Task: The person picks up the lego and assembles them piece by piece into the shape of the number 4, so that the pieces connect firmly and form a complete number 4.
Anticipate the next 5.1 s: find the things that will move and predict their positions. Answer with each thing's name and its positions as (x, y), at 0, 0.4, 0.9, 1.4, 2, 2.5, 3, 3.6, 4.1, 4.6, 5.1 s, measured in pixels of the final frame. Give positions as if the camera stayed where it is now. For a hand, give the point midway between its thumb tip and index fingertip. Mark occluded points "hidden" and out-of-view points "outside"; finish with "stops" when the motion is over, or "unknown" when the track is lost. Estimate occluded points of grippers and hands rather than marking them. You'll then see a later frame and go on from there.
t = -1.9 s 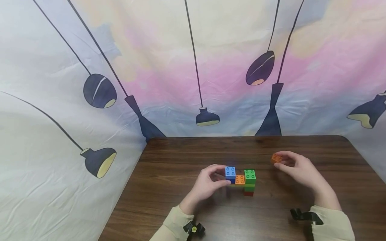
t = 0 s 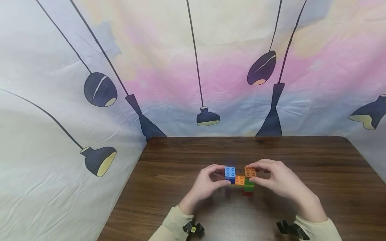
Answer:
small orange lego brick: (250, 173) (250, 173) (250, 173) (250, 173) (251, 173) (251, 173) (251, 173) (237, 159) (234, 167) stops
multicolored lego assembly: (241, 181) (241, 181) (241, 181) (241, 182) (241, 182) (242, 182) (242, 182) (234, 177) (232, 183) stops
left hand: (225, 177) (225, 177) (225, 177) (225, 177) (225, 177) (226, 177) (225, 176) (216, 167) (215, 176) (215, 178) (216, 181)
right hand: (243, 175) (243, 174) (244, 175) (244, 175) (243, 179) (246, 185) (244, 187) (235, 178) (232, 186) stops

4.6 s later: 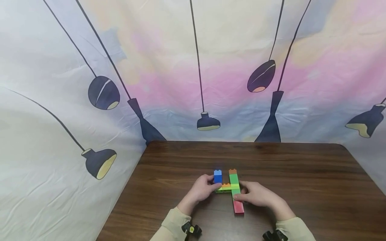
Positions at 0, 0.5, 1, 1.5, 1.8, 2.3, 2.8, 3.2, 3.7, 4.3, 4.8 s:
right hand: (231, 191) (231, 192) (231, 190) (231, 189) (230, 190) (235, 181) (231, 175) (231, 177) (231, 181) (231, 184) (231, 177)

